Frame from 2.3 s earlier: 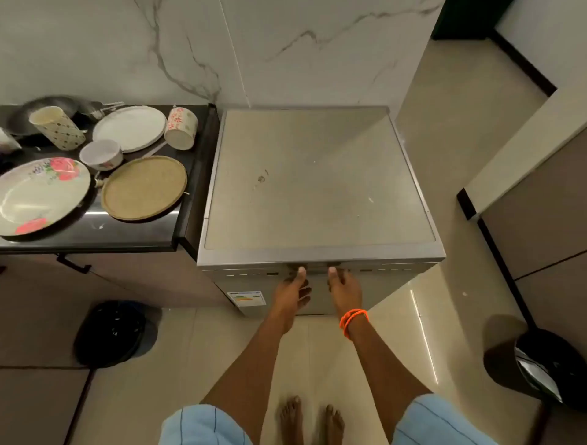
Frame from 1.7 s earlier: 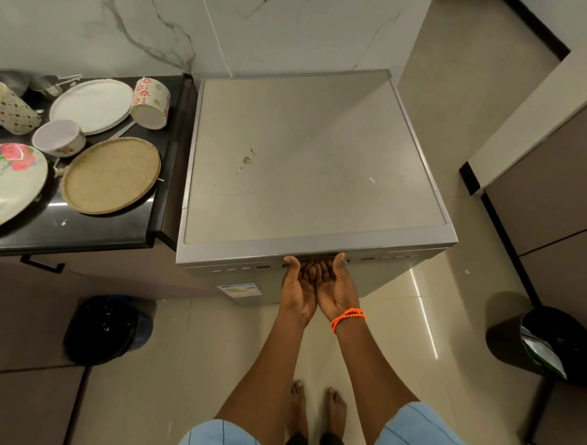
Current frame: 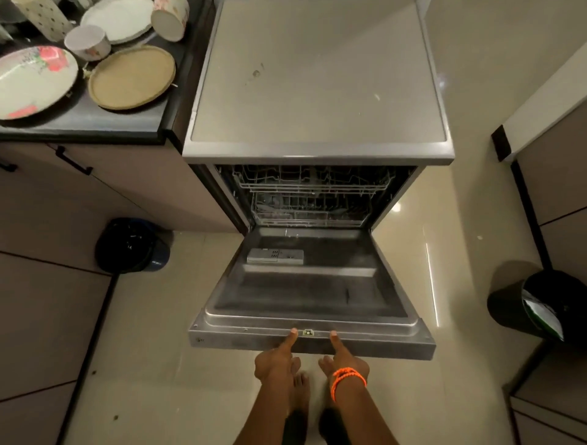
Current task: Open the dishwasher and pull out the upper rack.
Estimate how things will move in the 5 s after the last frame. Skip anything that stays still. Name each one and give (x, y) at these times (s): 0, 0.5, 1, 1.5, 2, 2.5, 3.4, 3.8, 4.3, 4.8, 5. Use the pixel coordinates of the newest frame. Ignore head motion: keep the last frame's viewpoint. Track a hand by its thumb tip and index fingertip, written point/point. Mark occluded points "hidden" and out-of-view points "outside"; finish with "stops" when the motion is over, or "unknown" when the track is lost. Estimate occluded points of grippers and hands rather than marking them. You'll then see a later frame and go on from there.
steel dishwasher door: (312, 289) (310, 304) (309, 307) (307, 306) (312, 305) stops
grey wire upper dishwasher rack: (312, 179) (312, 179) (312, 179) (312, 179) (312, 179) (312, 179) (311, 193) (311, 203) (312, 217) (313, 234) (313, 240)
left hand: (296, 331)/(288, 354) (297, 376)/(282, 390) (295, 390)/(290, 398) (294, 392)/(288, 402) (304, 359)/(295, 360) (302, 235)/(300, 255) (287, 196)/(291, 200) (282, 224)/(288, 232) (280, 262)/(287, 269) (280, 303)/(287, 309) (281, 316)/(288, 324)
right hand: (327, 339)/(329, 354) (322, 376)/(326, 393) (318, 395)/(318, 404) (319, 403)/(320, 415) (330, 359)/(327, 369) (330, 243)/(327, 257) (324, 194)/(321, 203) (326, 229)/(321, 234) (327, 270)/(322, 270) (330, 311)/(324, 310) (332, 327)/(326, 326)

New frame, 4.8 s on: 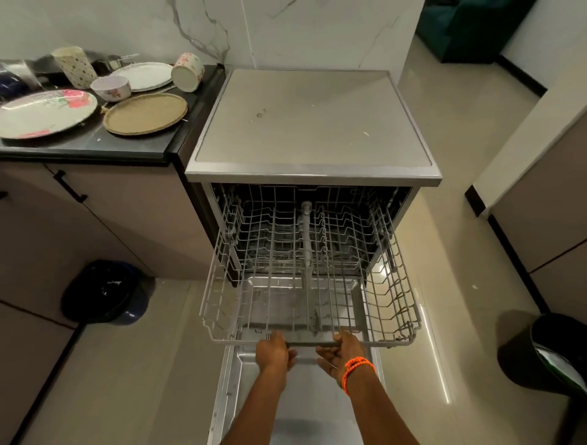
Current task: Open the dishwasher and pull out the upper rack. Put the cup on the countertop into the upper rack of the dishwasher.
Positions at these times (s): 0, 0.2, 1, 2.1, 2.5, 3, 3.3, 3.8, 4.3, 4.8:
grey wire upper dishwasher rack: (309, 266) (310, 273) (307, 290) (330, 254) stops
white mug with red flower pattern: (187, 72) (187, 72) (187, 72) (187, 72) (187, 72) (187, 72) (187, 72) (187, 72) (187, 72) (182, 61)
left hand: (277, 335)/(284, 343) (277, 351)/(286, 362) (271, 390)/(282, 401) (74, 289)/(77, 311) outside outside outside (14, 54)/(14, 65) (56, 52)/(39, 53) (73, 60)/(60, 48)
right hand: (336, 341)/(327, 342) (338, 361)/(331, 360) (337, 403)/(330, 400) (139, 289)/(181, 264) outside outside outside/(28, 93) (71, 56)/(90, 56) (129, 35)/(133, 39) (154, 44)/(169, 43)

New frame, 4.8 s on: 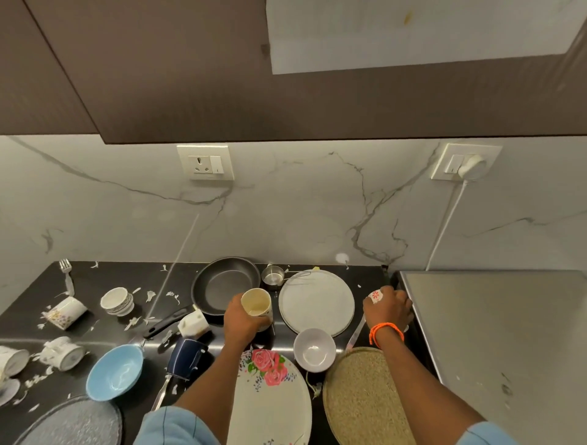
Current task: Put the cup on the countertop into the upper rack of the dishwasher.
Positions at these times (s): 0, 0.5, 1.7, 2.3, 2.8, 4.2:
cream mug with black lattice pattern: (257, 307) (289, 287) (480, 369) outside outside outside
white mug with red flower pattern: (381, 301) (385, 305) (513, 396) outside outside outside
left hand: (273, 322)/(250, 300) (303, 289)/(280, 276) (499, 375)/(480, 352) outside outside outside
right hand: (367, 301)/(381, 296) (368, 309)/(396, 300) (518, 414)/(548, 413) outside outside outside

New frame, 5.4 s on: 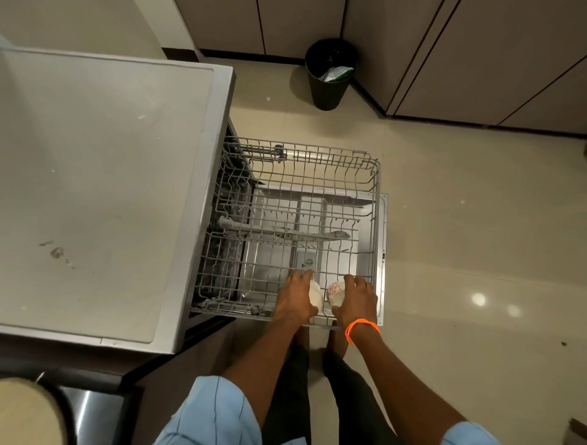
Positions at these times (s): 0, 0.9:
cream mug with black lattice pattern: (312, 295) (314, 365)
left hand: (316, 311)/(310, 270) (190, 347)/(157, 323)
right hand: (332, 308)/(345, 278) (217, 335)/(213, 296)

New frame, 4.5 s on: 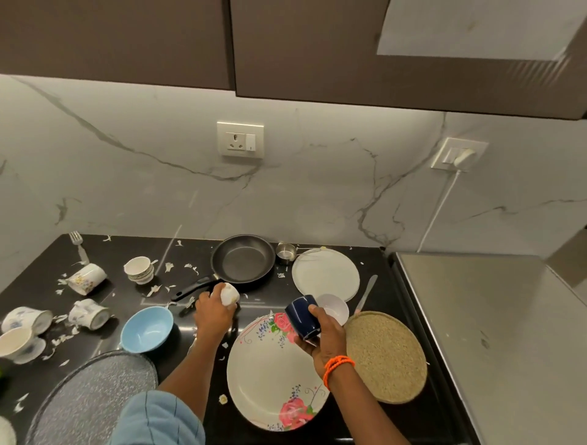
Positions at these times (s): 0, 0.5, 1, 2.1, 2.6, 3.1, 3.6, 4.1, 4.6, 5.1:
dark blue mug: (305, 317) (313, 310) (403, 351) outside outside outside outside outside outside outside
small white cup: (227, 295) (252, 278) (356, 303) outside outside outside outside outside outside outside
left hand: (235, 305)/(223, 287) (265, 292)/(241, 280) (372, 323)/(360, 289) outside outside outside outside outside outside outside
right hand: (306, 311)/(309, 314) (316, 305)/(320, 306) (411, 342)/(411, 347) outside outside outside outside outside outside outside

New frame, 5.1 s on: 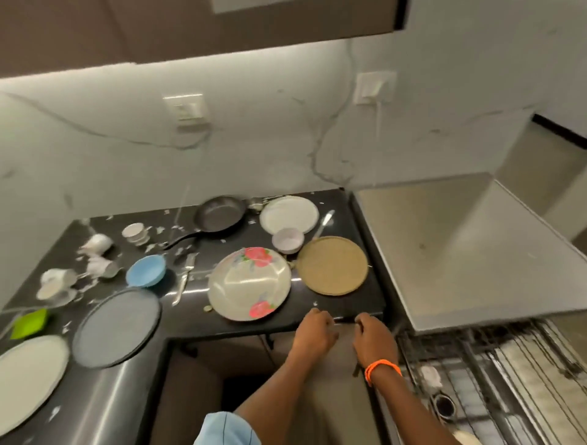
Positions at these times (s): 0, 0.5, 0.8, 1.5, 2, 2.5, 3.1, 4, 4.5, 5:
small white teacup with blue flowers: (103, 267) (103, 267) (103, 267) (103, 267) (103, 267) (95, 279) (80, 285) (192, 235) (345, 260) (457, 338)
small white teacup with brown flowers: (96, 244) (96, 244) (96, 244) (96, 244) (96, 244) (86, 264) (79, 248) (220, 220) (377, 277) (480, 368)
left hand: (336, 334)/(334, 328) (175, 331)/(174, 327) (93, 358)/(89, 354) (53, 324)/(51, 323) (61, 290)/(52, 284) (85, 266)/(71, 267) (75, 275)/(52, 279) (166, 229)/(170, 234) (341, 254)/(334, 256) (467, 325)/(457, 324)
right hand: (359, 327)/(357, 329) (199, 314)/(200, 316) (133, 325)/(127, 333) (95, 286)/(95, 287) (74, 252)/(68, 253) (77, 257)/(57, 250) (64, 255)/(55, 236) (190, 230)/(204, 208) (360, 287)/(382, 267) (469, 372)/(501, 365)

